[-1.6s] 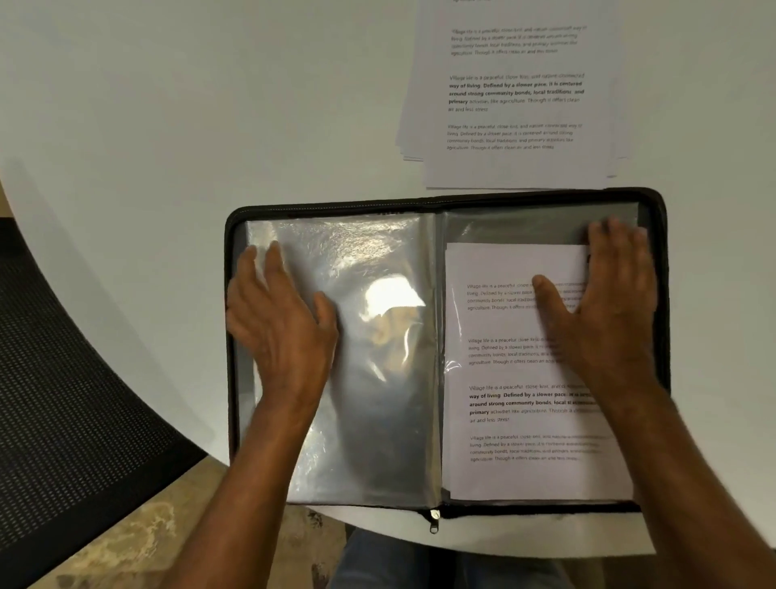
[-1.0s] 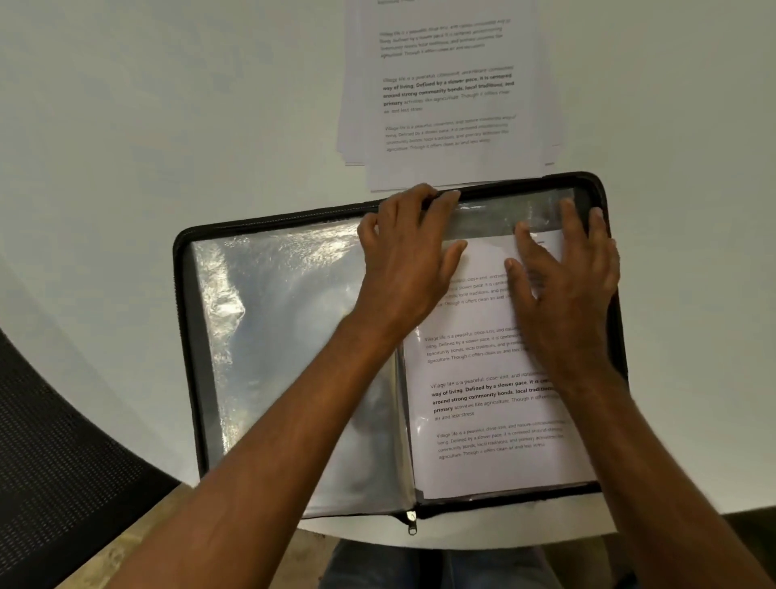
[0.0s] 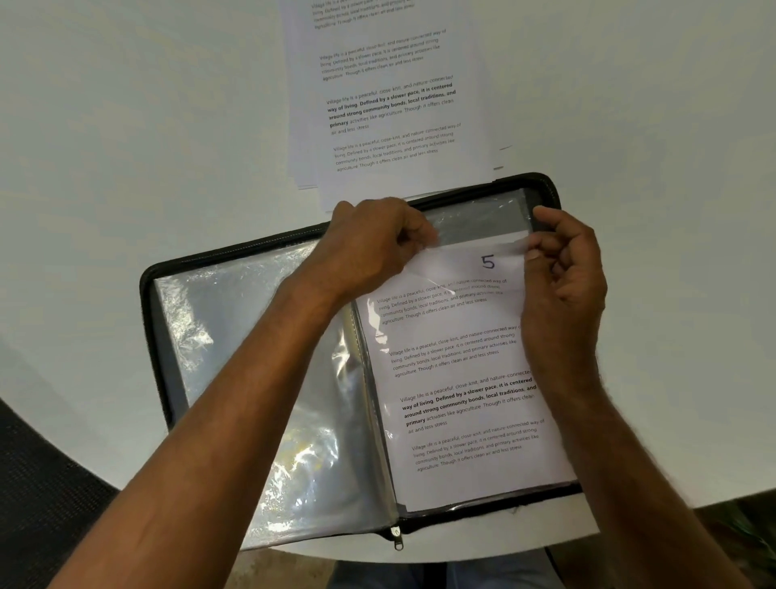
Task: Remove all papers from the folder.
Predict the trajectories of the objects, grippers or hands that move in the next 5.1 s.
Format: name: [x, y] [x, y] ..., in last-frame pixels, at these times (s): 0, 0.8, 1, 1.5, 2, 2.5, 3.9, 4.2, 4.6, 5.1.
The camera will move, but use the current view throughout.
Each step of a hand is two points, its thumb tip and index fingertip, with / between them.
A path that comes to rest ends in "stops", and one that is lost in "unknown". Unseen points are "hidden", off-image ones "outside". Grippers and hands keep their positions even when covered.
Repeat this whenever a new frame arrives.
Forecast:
printed sheet numbered 5: [461, 368] [449, 272] [441, 221] [424, 227] [408, 156] [381, 57] [371, 85] stops
clear plastic sleeve: [458, 350] [456, 345] [452, 345] [448, 345] [446, 346] [454, 352] [383, 395] [306, 400] [277, 403] [278, 397]
left hand: [421, 241]/[438, 233] [412, 154]/[413, 152] [396, 92]/[397, 95] [345, 179]/[334, 163] [328, 159]/[332, 156] [301, 52]/[308, 62] [299, 313]/[292, 282] [237, 322]/[268, 308] [182, 316]/[216, 299] [289, 325]/[218, 288]
right hand: [540, 256]/[542, 217] [517, 275]/[539, 246] [518, 278]/[531, 253] [518, 274]/[523, 259] [516, 277]/[523, 260] [512, 277]/[516, 262] [351, 319]/[323, 334] [306, 321]/[276, 326] [279, 346]/[259, 336] [351, 355]/[343, 319]

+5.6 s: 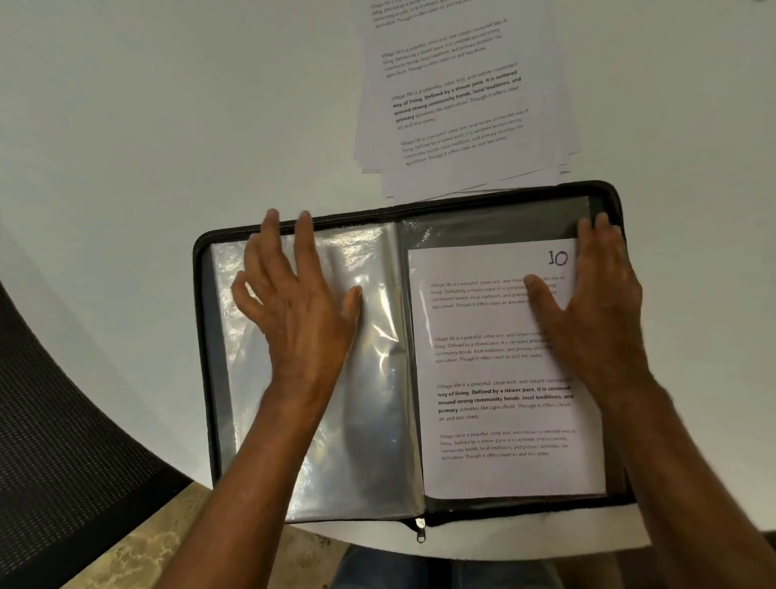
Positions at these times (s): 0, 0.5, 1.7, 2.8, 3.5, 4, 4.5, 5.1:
printed sheet numbered 10: [506, 367] [506, 367] [510, 365] [506, 205] [486, 191] [465, 79] [460, 71] [460, 71]
left hand: [354, 290]/[298, 220] [455, 261]/[444, 211] [485, 237]/[486, 237] [475, 66]/[462, 66] [406, 150]/[406, 164] [384, 56]/[392, 62] [372, 83]/[370, 59] [328, 294]/[288, 255]
right hand: [537, 276]/[591, 222] [538, 270]/[566, 228] [602, 265]/[618, 227] [578, 272]/[598, 249] [575, 273]/[593, 251] [582, 295]/[589, 267] [574, 277]/[586, 246] [569, 279]/[595, 232]

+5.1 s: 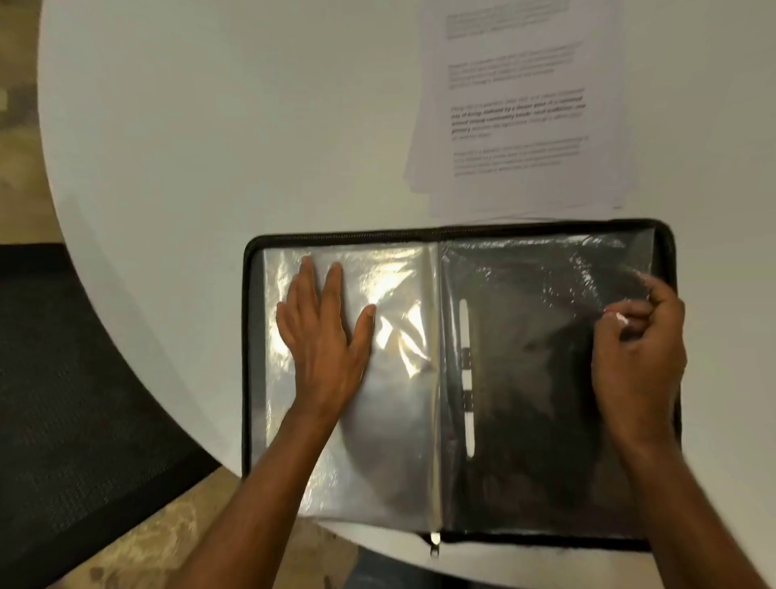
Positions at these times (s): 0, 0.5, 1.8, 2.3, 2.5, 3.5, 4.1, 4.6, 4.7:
printed sheet numbered 10: [519, 97] [519, 97] [519, 97] [519, 97] [519, 97] [522, 92] [519, 87] [522, 80] [528, 82]
bunch of clear plastic sleeves: [352, 383] [357, 384] [530, 387] [511, 393] stops
stack of printed sheets: [519, 100] [519, 100] [519, 100] [519, 100] [519, 100] [522, 91] [519, 87] [525, 80] [531, 82]
left hand: [366, 308]/[332, 267] [322, 325]/[262, 294] [578, 325]/[559, 320] [556, 307]/[564, 300] [513, 253]/[525, 251] [476, 100]/[441, 119] [468, 119]/[449, 111] [456, 146]/[451, 118] [454, 159]/[455, 124]
right hand: [611, 319]/[644, 274] [587, 321]/[656, 278] [653, 297]/[640, 278] [592, 333]/[618, 292] [600, 299]/[626, 262] [557, 156]/[630, 115] [569, 155]/[631, 115] [638, 105]/[658, 95] [621, 110]/[638, 87]

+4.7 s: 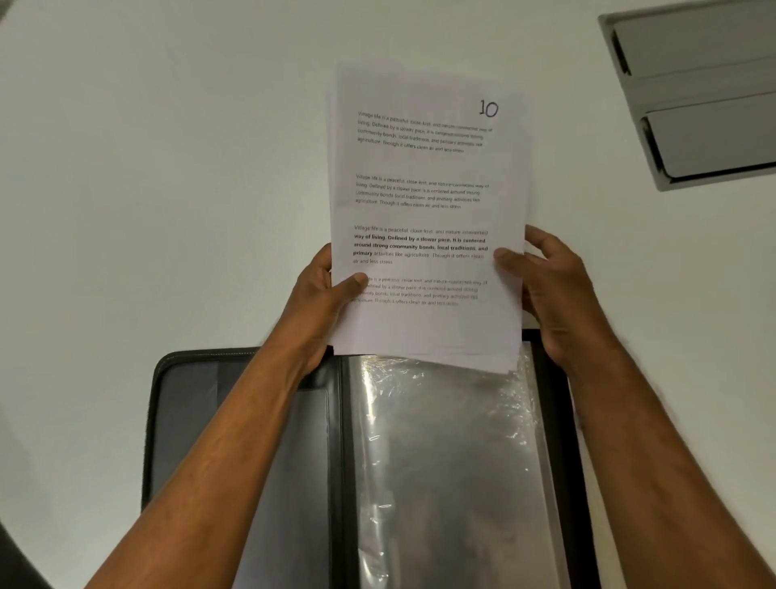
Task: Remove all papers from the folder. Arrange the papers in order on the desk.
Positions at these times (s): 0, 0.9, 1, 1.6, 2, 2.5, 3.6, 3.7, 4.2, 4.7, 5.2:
printed sheet numbered 10: [424, 221] [449, 213] [451, 211] [449, 222] [437, 249] [397, 584] hidden hidden hidden hidden hidden
stack of printed sheets: [427, 221] [449, 213] [451, 211] [449, 222] [437, 244] [412, 569] hidden hidden hidden hidden hidden
left hand: [365, 283]/[366, 251] [369, 237]/[361, 198] [369, 238]/[362, 199] [370, 252]/[363, 214] [333, 250]/[345, 238] [225, 516]/[257, 435] outside outside outside outside outside
right hand: [498, 251]/[512, 228] [515, 261]/[537, 214] [523, 261]/[540, 211] [507, 278]/[532, 220] [553, 286]/[544, 273] outside unknown

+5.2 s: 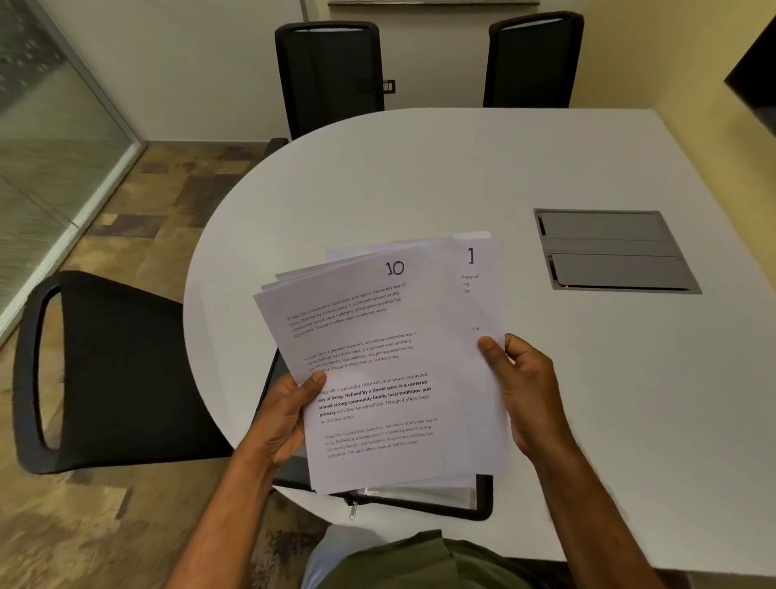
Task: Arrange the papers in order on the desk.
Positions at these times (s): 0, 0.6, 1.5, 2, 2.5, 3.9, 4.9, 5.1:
printed sheet numbered 10: [370, 376] [349, 366] [280, 376] [284, 398] [290, 397] [307, 378] [368, 397] [369, 406]
stack of printed sheets: [388, 370] [360, 359] [287, 373] [289, 396] [296, 395] [312, 376] [376, 394] [377, 403]
printed sheet numbered 1: [461, 334] [445, 300] [396, 297] [381, 285] [347, 273] [325, 264] stops
printed sheet numbered 2: hidden hidden [306, 300] [312, 323] [320, 324] [333, 302] [387, 300] [390, 304]
left hand: [323, 380]/[335, 362] [305, 371]/[312, 357] [248, 375]/[253, 371] [249, 394]/[255, 391] [257, 391]/[263, 389] [275, 380]/[284, 376] [332, 402]/[338, 392] [332, 411]/[337, 402]
right hand: [483, 340]/[475, 350] [439, 321]/[434, 315] [410, 289]/[411, 289] [384, 299]/[414, 281] [343, 304]/[358, 284] [358, 322]/[362, 331] [431, 352]/[428, 345] [434, 359]/[426, 360]

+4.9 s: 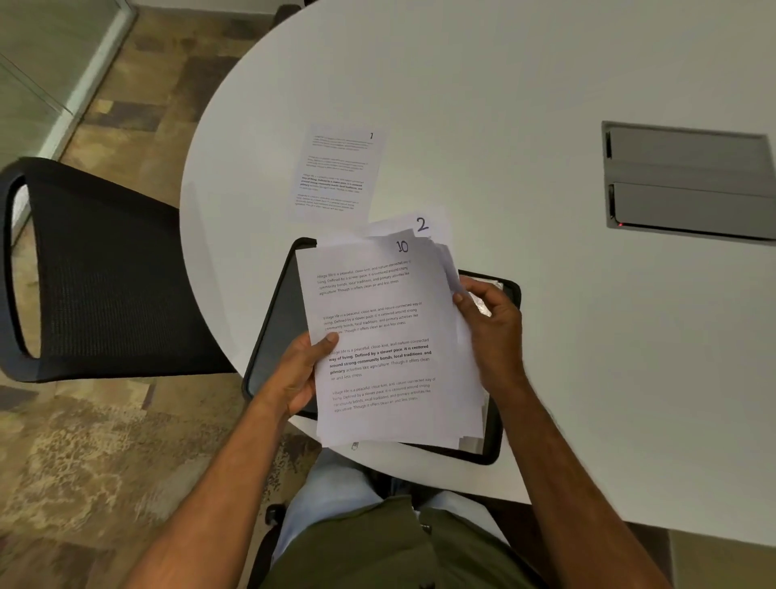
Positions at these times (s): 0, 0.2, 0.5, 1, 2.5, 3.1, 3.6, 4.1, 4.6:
printed sheet numbered 10: [378, 340] [379, 350] [375, 359] [324, 335] [306, 292] [312, 273] [317, 266] [321, 267] [327, 271]
stack of printed sheets: [388, 338] [388, 348] [381, 355] [330, 333] [311, 290] [317, 270] [324, 262] [327, 264] [335, 266]
printed sheet numbered 2: [410, 227] [413, 233] [395, 238] [394, 276] [414, 243] [433, 188] [426, 180] [416, 182] [416, 166]
left hand: [338, 341]/[345, 330] [336, 351]/[344, 340] [335, 367]/[345, 349] [289, 335]/[297, 318] [275, 287]/[284, 281] [284, 264]/[290, 261] [291, 257]/[295, 254] [294, 259]/[299, 254] [300, 271]/[309, 265]
right hand: [458, 296]/[456, 288] [461, 306]/[450, 305] [442, 312]/[437, 304] [405, 284]/[423, 271] [438, 267]/[451, 251] [473, 208]/[484, 186] [427, 212]/[453, 195] [422, 210]/[447, 192] [399, 240]/[404, 253]

